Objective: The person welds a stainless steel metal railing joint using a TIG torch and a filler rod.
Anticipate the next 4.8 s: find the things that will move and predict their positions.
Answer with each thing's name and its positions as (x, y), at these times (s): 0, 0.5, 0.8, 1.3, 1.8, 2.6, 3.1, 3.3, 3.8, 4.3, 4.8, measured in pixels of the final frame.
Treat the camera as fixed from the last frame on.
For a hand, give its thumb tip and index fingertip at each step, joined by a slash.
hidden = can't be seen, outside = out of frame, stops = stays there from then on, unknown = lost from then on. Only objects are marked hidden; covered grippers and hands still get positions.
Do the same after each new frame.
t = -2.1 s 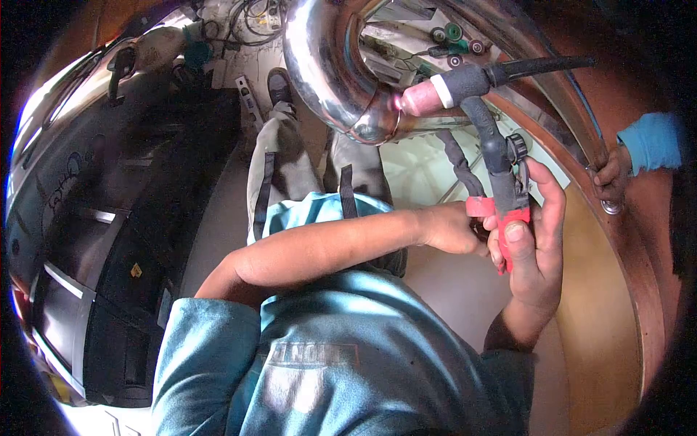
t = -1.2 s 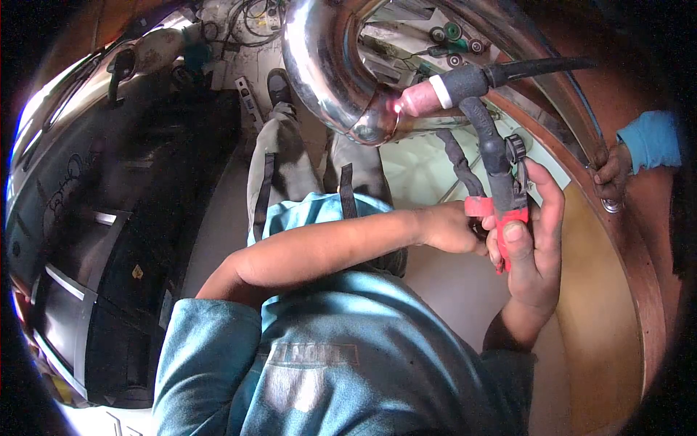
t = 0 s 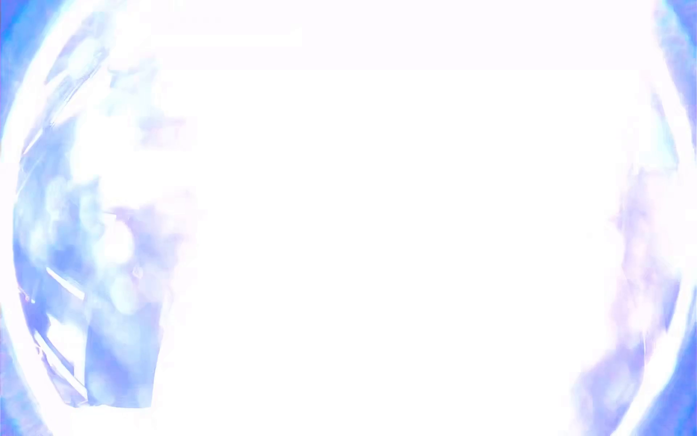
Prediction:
TIG torch with pink nozzle and red handle: (490, 143) (490, 142) (489, 143) (491, 144) (492, 145) (492, 145) (492, 147) (494, 147) (498, 143) (503, 145) (503, 149)
left hand: (489, 250)/(503, 245) (490, 255)/(500, 245) (490, 256)/(500, 248) (491, 261)/(503, 255) (483, 260)/(499, 249) (485, 258)/(498, 247) (479, 262)/(493, 250) (480, 265)/(493, 252) (486, 258)/(501, 247) (483, 259)/(490, 244) (478, 259)/(489, 250)

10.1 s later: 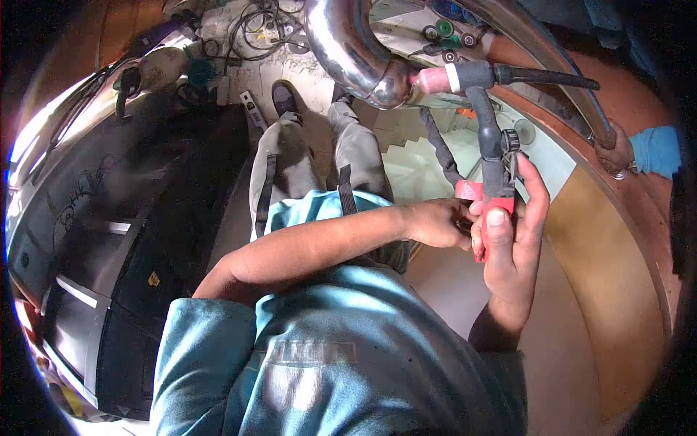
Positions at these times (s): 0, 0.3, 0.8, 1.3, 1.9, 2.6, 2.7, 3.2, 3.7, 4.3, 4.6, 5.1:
TIG torch with pink nozzle and red handle: (488, 135) (492, 135) (494, 138) (499, 137) (500, 136) (500, 138) stops
left hand: (474, 250)/(481, 240) (472, 246)/(478, 245) (469, 248)/(476, 245) (474, 246)/(480, 243) (473, 246)/(481, 242) (474, 246)/(483, 240) (480, 246)/(481, 226) (473, 246)/(481, 240) (474, 249)/(483, 241) (472, 250)/(479, 242) (470, 245)/(478, 241) (473, 248)/(479, 234)

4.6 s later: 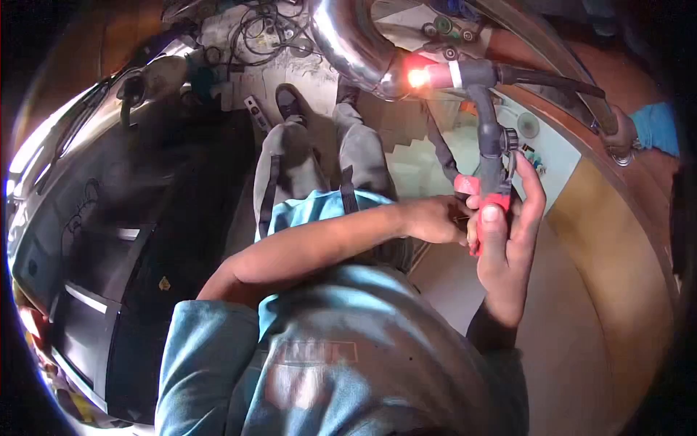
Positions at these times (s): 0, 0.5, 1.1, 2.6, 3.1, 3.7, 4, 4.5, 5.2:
thin metal filler rod: hidden hidden hidden (409, 187) (422, 192) (423, 202) stops
left hand: (467, 242)/(475, 238) (469, 245)/(476, 231) (470, 242)/(478, 235) (426, 159)/(435, 165) (439, 158)/(441, 173) (441, 156)/(445, 175) stops
right hand: (494, 203)/(517, 158) (493, 207)/(516, 160) (493, 206)/(514, 162) (496, 195)/(521, 151) (498, 194)/(520, 151) (487, 199)/(516, 158) (484, 199)/(509, 160) (484, 206)/(499, 160) (485, 197)/(511, 160)

